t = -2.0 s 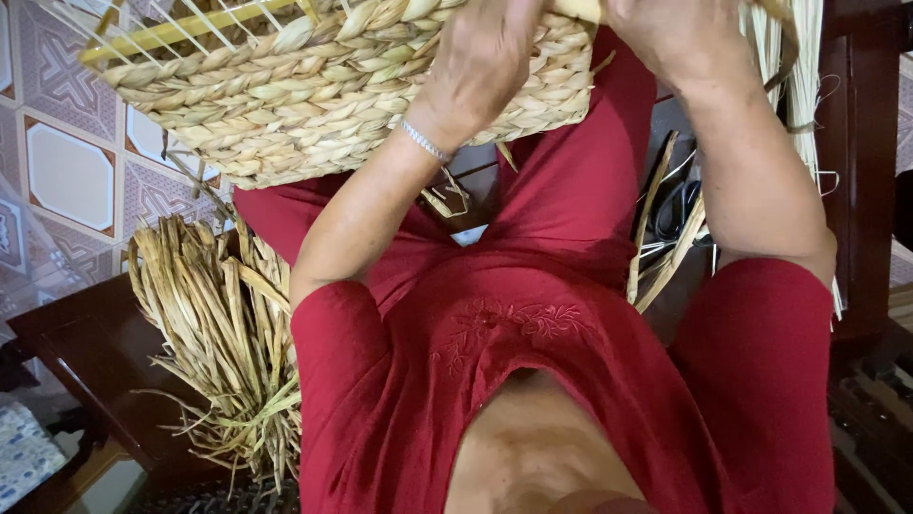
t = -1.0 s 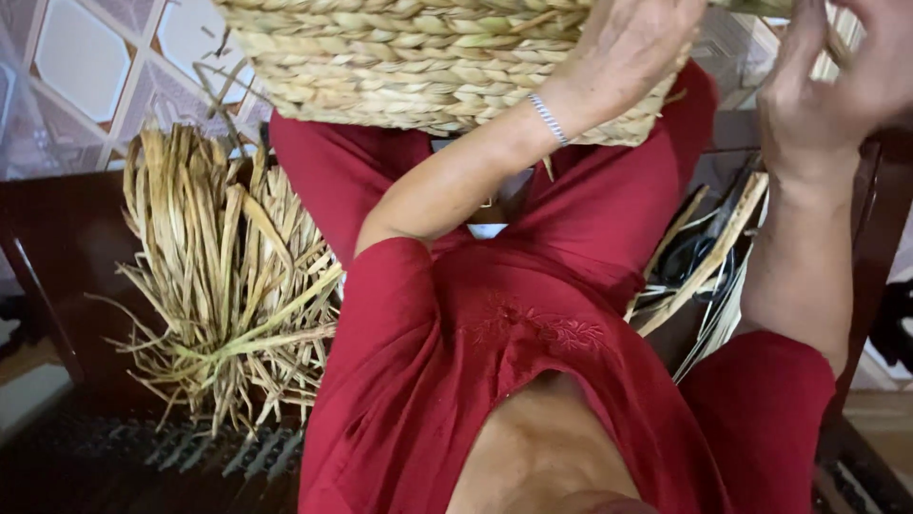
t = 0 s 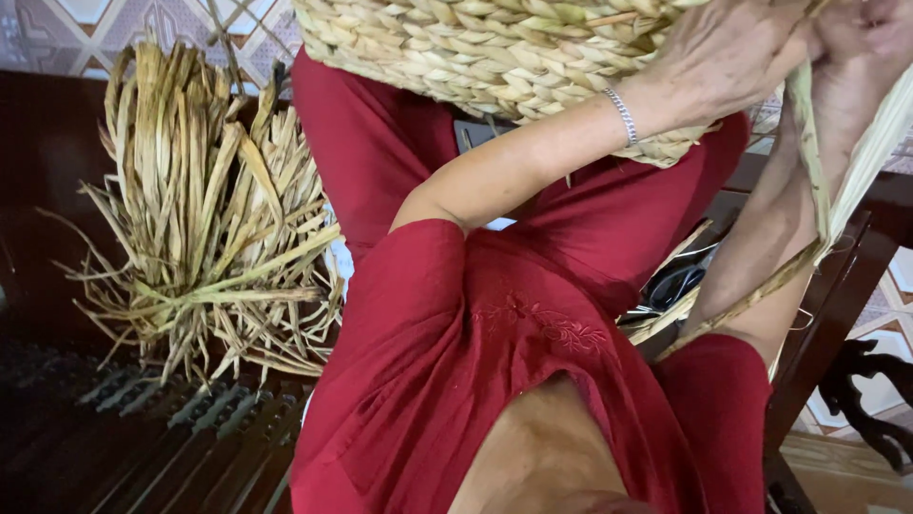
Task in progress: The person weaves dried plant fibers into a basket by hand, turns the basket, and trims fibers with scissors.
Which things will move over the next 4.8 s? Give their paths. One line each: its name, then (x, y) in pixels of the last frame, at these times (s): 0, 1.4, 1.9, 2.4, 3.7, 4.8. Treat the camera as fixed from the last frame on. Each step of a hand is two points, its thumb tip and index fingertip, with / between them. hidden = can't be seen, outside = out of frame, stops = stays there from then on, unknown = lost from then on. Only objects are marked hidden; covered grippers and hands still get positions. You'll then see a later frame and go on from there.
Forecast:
woven fiber basket: (499, 50) hidden (549, 50) (590, 59) (630, 101) (646, 94)
pale green fiber strand with brown tail: (816, 186) hidden (534, 182) (453, 199) (509, 155) (548, 110)
right hand: (818, 22)/(843, 12) (865, 36)/(820, 20) outside outside (517, 168)/(519, 159) (558, 125)/(581, 127)

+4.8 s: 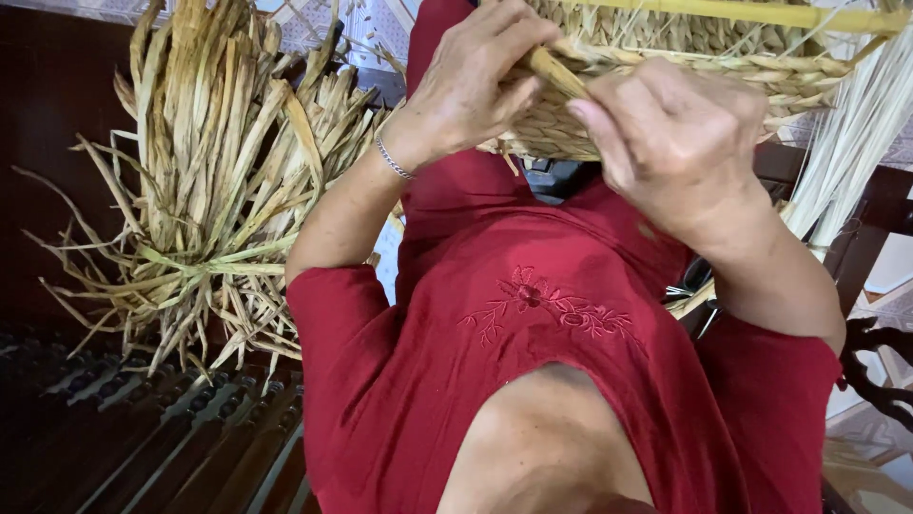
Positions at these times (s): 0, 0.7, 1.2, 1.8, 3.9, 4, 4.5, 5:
woven fiber basket: (671, 64) (669, 78) (665, 79) (647, 67) (573, 56) (551, 56) (551, 56) (638, 71)
pale green fiber strand with brown tail: (564, 79) (579, 39) (590, 60) (579, 101) (568, 64) (568, 64) (568, 64) (588, 80)
short cream fiber strand: hidden (577, 87) (567, 79) (596, 67) (598, 12) (598, 12) (598, 12) (605, 25)
long yellow-green fiber strand: hidden hidden hidden hidden hidden (278, 120) (638, 125) hidden
left hand: (534, 80)/(552, 30) (533, 65)/(525, 61) (550, 24)/outside (555, 98)/(580, 53) (318, 107)/(315, 101) (341, 91)/(337, 82) (500, 76)/(495, 53) (526, 37)/(539, 18)
right hand: (577, 93)/(603, 95) (606, 36)/(646, 30) (573, 107)/(606, 79) (596, 74)/(663, 82) (654, 56)/(659, 37) (593, 67)/(597, 61) (771, 65)/(736, 35) (747, 56)/(755, 50)

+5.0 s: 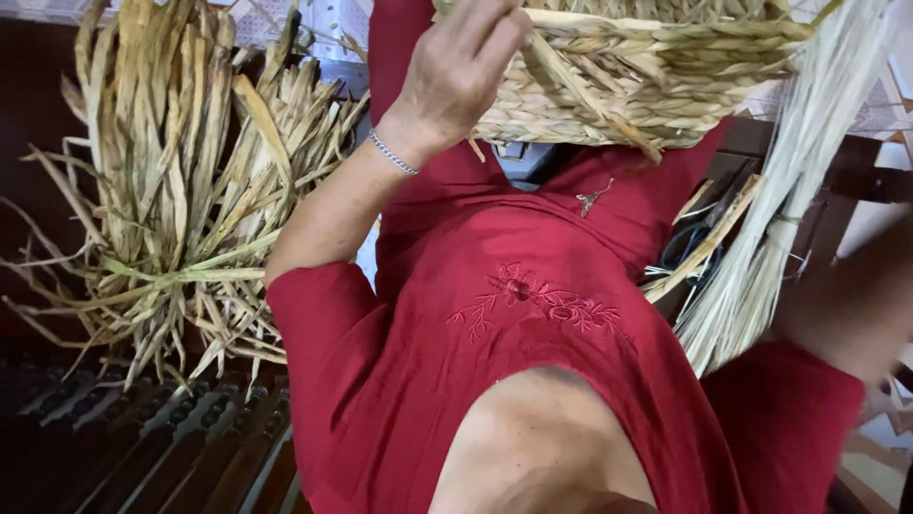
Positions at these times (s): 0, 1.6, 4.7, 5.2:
woven fiber basket: (621, 71) (618, 73) (626, 87) (622, 90)
pale green fiber strand with brown tail: (571, 83) (574, 64) hidden hidden
long yellow-green fiber strand: hidden (705, 75) (742, 176) (759, 189)
left hand: (505, 37)/(517, 19) (513, 7)/(519, 14) unknown
right hand: (730, 57)/(737, 50) (834, 140)/(828, 124) (635, 68)/(648, 53) (656, 64)/(667, 48)

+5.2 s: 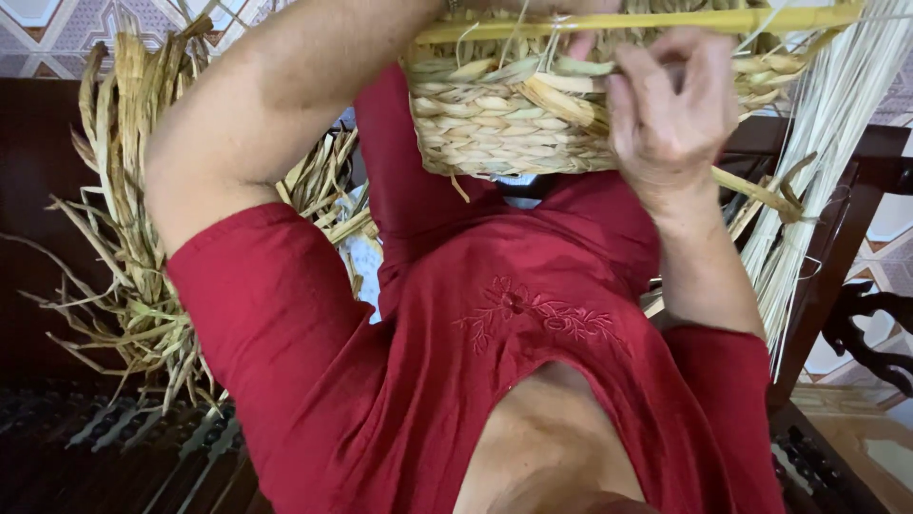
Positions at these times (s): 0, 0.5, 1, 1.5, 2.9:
woven fiber basket: (585, 93) (551, 92) (583, 91) (588, 86) (584, 82)
long yellow-green fiber strand: (728, 181) (579, 103) (624, 120) (667, 149) (613, 174)
tan fiber strand with thin curled tip: hidden hidden (639, 84) (536, 235) (438, 210)
right hand: (615, 65)/(622, 50) (602, 78)/(610, 79) (642, 116)/(687, 79) (635, 302)/(609, 278) (562, 44)/(577, 43)

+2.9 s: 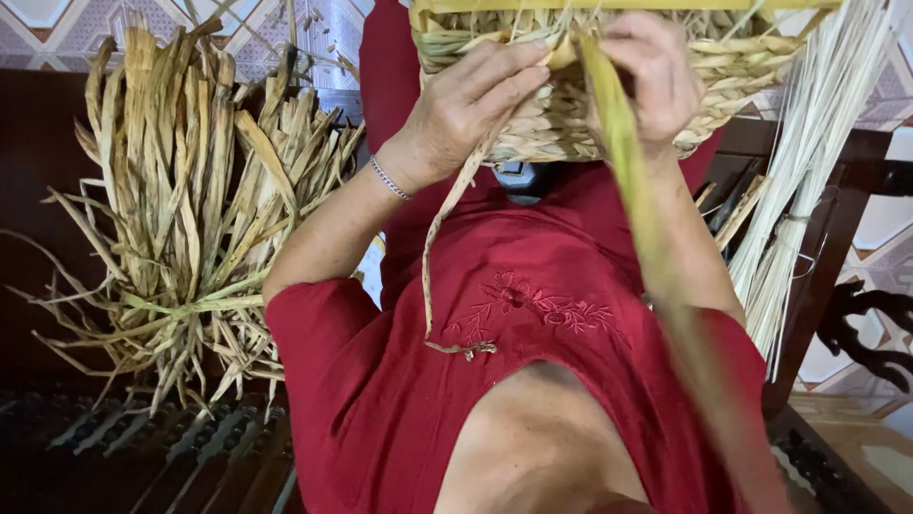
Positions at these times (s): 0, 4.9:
woven fiber basket: (599, 79) (612, 65)
tan fiber strand with thin curled tip: (449, 207) (475, 128)
left hand: (525, 90)/(540, 66) (429, 28)/(415, 27)
right hand: (577, 41)/(593, 39) (578, 19)/outside

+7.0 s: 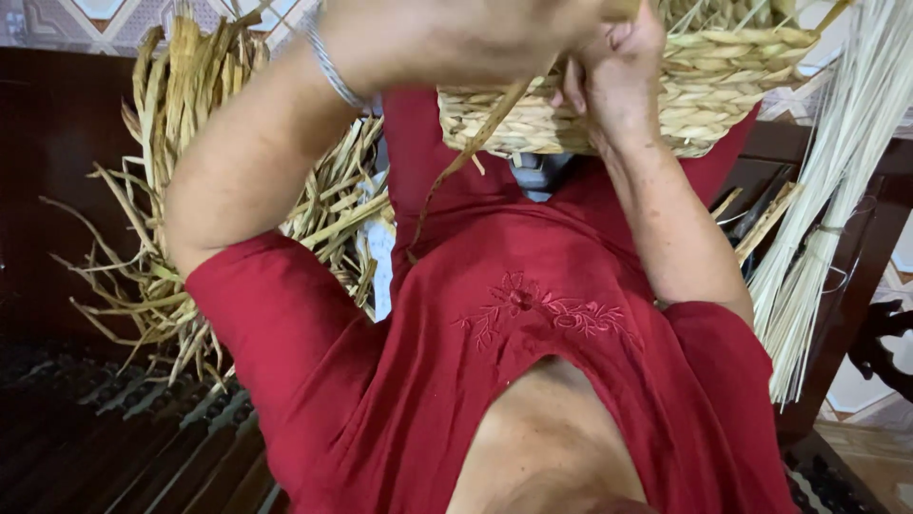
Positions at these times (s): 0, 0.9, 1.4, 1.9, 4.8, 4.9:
woven fiber basket: (635, 74) (610, 68) (617, 72) (619, 67) (561, 66) (567, 71)
long yellow-green fiber strand: (509, 56) (354, 100) (460, 52) hidden (449, 131) (448, 128)
tan fiber strand with thin curled tip: (478, 143) (468, 127) (475, 108) (613, 173) (438, 61) (428, 66)
right hand: (581, 19)/(578, 3) (574, 22)/outside (551, 44)/(525, 17) (576, 21)/(558, 5) (564, 25)/(547, 21) (551, 27)/(542, 22)

